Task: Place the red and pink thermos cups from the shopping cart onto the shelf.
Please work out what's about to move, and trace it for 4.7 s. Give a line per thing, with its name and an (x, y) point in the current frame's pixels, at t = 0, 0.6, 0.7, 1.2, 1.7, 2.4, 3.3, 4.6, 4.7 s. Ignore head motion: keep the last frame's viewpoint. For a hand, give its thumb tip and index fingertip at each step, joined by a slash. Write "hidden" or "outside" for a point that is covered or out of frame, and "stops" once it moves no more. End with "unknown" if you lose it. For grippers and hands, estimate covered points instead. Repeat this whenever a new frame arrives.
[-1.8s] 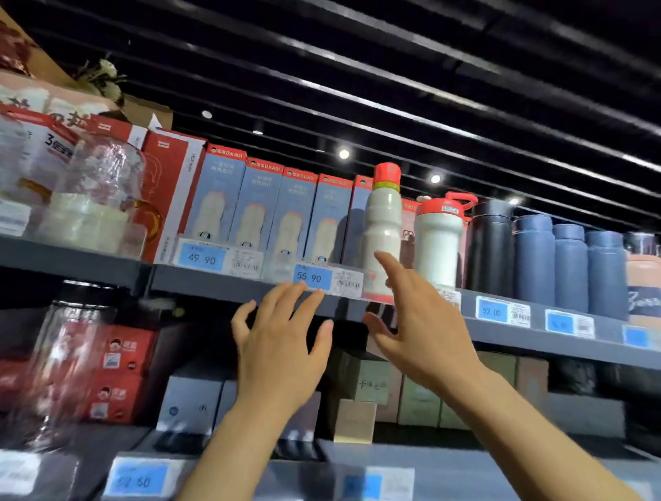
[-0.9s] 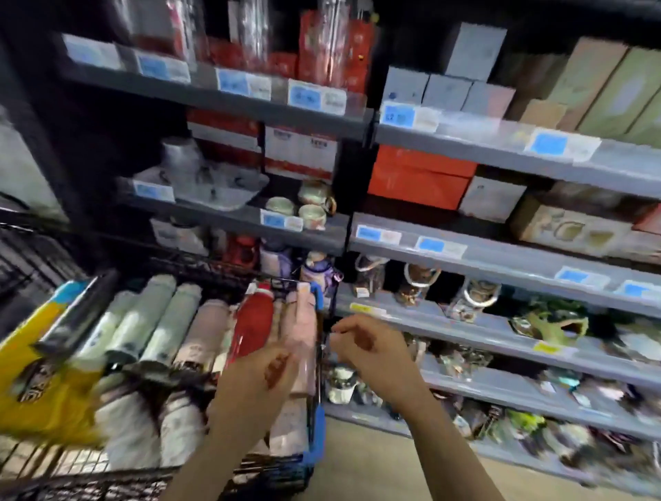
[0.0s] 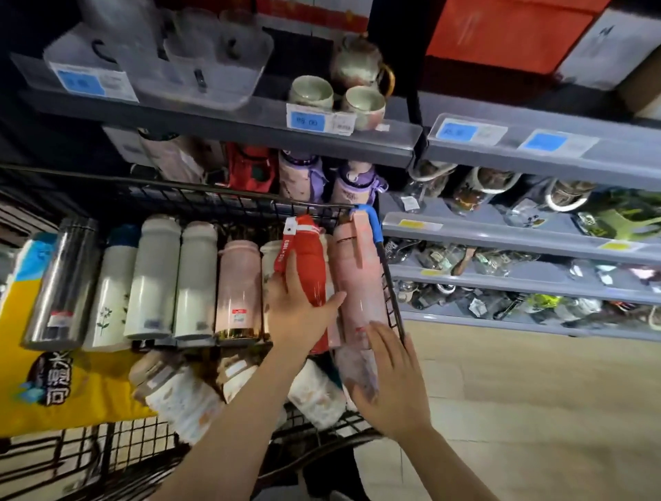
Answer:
red sports bottle: (307, 275) (306, 282) (300, 294) (236, 358) (243, 355) (243, 356) outside hidden hidden
pink sports bottle with strap: (359, 279) (359, 279) (359, 279) (360, 280) (363, 279) (372, 281) outside hidden hidden
left hand: (342, 290)/(285, 249) (328, 301)/(282, 257) (325, 317)/(275, 268) (280, 383)/(203, 344) (283, 386)/(203, 343) (287, 379)/(204, 334) outside unknown
right hand: (349, 378)/(365, 329) (345, 374)/(365, 329) (345, 374)/(366, 328) (331, 291)/(388, 257) (332, 277)/(380, 248) (334, 284)/(387, 243) outside unknown

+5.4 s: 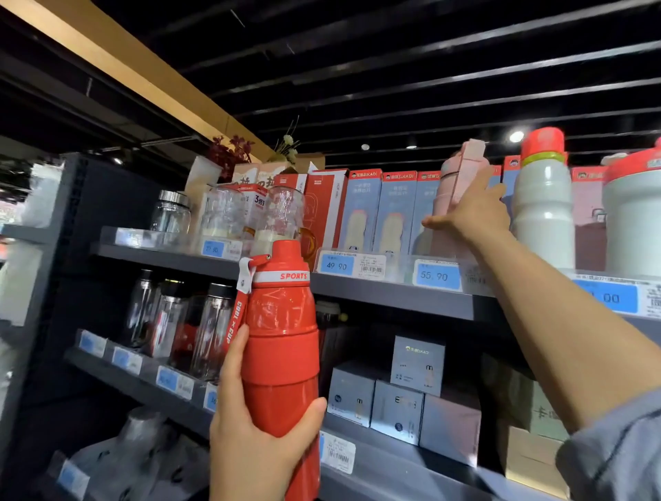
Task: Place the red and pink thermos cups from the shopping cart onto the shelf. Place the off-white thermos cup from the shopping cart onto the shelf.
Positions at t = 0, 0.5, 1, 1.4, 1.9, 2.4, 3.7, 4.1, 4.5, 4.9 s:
red sports bottle: (281, 367) (305, 304) (388, 179) (385, 150) (385, 213) (379, 211) hidden hidden hidden hidden
left hand: (336, 417)/(251, 334) (363, 345)/(274, 265) (401, 243)/(364, 135) (330, 318)/(317, 263) (335, 316)/(316, 268) (328, 334)/(311, 274) unknown
right hand: (424, 222)/(489, 166) (384, 218)/(404, 167) (353, 186)/(407, 125) (356, 148)/(407, 113) (361, 209)/(403, 194) (368, 213)/(404, 177) unknown

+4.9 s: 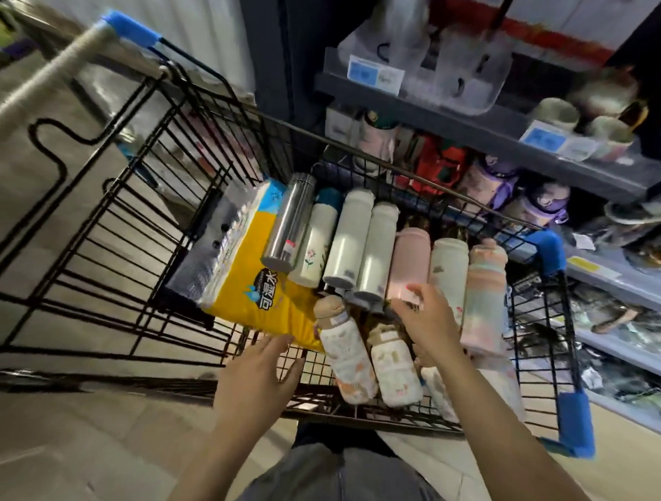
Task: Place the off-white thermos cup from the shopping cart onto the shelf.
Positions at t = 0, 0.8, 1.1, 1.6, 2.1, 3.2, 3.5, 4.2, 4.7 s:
off-white thermos with brown lid: (349, 239) (354, 232) (351, 229) (302, 271) (296, 274) (590, 362) outside outside outside
off-white thermos with brown lid and yellow latch: (377, 252) (377, 252) (377, 252) (373, 252) (368, 248) outside outside outside outside
left hand: (302, 362)/(294, 350) (367, 242)/(340, 207) (368, 236)/(340, 207) (319, 272)/(284, 242) (314, 278)/(274, 246) (644, 424)/(588, 309) outside outside outside
right hand: (394, 298)/(403, 286) (393, 270)/(406, 253) (394, 269)/(408, 250) (359, 239)/(403, 227) (351, 248)/(393, 226) (650, 376)/outside outside outside outside

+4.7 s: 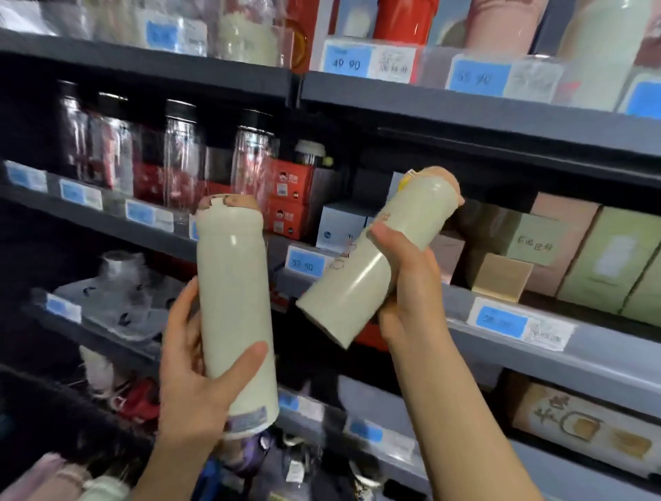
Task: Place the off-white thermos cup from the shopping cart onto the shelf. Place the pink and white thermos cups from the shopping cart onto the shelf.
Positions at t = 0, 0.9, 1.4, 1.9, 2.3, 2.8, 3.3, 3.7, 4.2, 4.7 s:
off-white thermos with brown lid: (237, 315) (233, 337) (224, 352) (302, 294) (457, 273) (475, 217) (425, 222) (421, 220) stops
off-white thermos with brown lid and yellow latch: (382, 256) (381, 197) (354, 200) stops
left hand: (274, 350)/(205, 286) (272, 384)/(196, 292) (261, 402)/(198, 315) (347, 346)/(281, 269) (361, 279)/(350, 227) (337, 287)/(317, 245) (336, 281)/(316, 247) (336, 280)/(316, 244) (339, 281)/(312, 240) (320, 374)/(318, 318)
right hand: (364, 234)/(382, 226) (348, 196)/(396, 193) (324, 206)/(367, 188) (307, 318)/(326, 247) (449, 262)/(446, 248) (447, 201)/(486, 213) (392, 222)/(439, 202) (390, 229)/(439, 201) (420, 289)/(475, 249) (317, 424)/(328, 400)

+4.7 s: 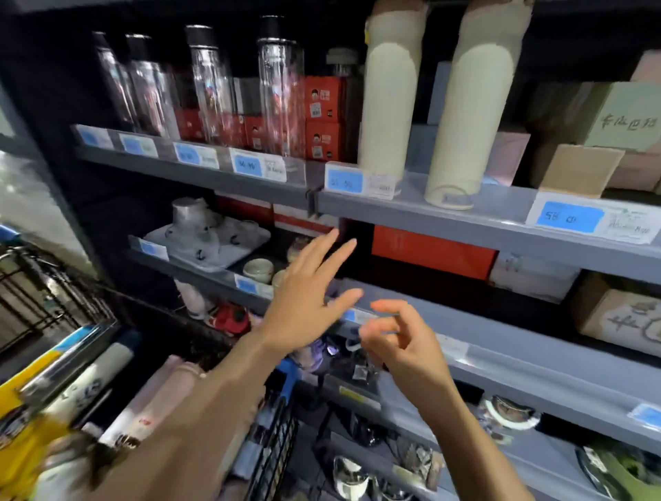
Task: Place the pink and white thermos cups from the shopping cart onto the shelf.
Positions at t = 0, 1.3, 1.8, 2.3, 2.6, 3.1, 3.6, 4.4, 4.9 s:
pink thermos with gold cap: hidden (153, 402) (69, 401) (48, 403) (42, 406) (55, 435) outside (426, 314) (408, 247)
white thermos with gold cap: hidden (178, 411) (180, 406) (178, 408) (169, 410) (171, 460) outside outside outside
left hand: (360, 285)/(355, 235) (161, 411)/(158, 388) (65, 417)/(78, 382) (44, 421)/(57, 384) (39, 425)/(51, 384) (66, 468)/(60, 399) outside (485, 372)/(377, 271) (450, 292)/(362, 208)
right hand: (361, 327)/(369, 307) (173, 444)/(195, 437) (163, 410)/(208, 405) (161, 419)/(212, 391) (149, 418)/(206, 391) (153, 464)/(222, 424) outside outside outside

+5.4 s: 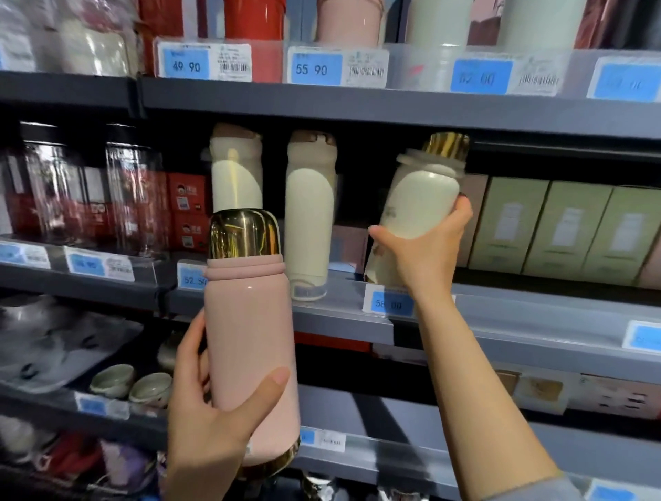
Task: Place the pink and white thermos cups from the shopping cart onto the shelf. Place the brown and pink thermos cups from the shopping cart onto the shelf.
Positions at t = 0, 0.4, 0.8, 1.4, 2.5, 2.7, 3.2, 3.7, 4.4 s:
pink thermos with gold cap: (251, 343) (272, 351) (286, 351) (382, 305) (552, 234) (528, 234) (491, 234) (502, 232) (524, 231)
white thermos with gold cap: (416, 215) (400, 219) (405, 218) (416, 214) stops
left hand: (290, 388)/(209, 314) (305, 403)/(232, 323) (318, 406)/(244, 318) (417, 381)/(353, 270) (435, 315)/(427, 279) (432, 316)/(426, 280) (432, 316)/(425, 280) (430, 315)/(425, 280) (427, 358)/(428, 311)
right hand: (372, 226)/(451, 196) (357, 239)/(436, 192) (366, 240)/(437, 195) (450, 283)/(472, 216) (530, 212)/(595, 216) (496, 226)/(565, 205) (463, 233)/(508, 209) (468, 237)/(520, 208) (495, 302)/(510, 269)

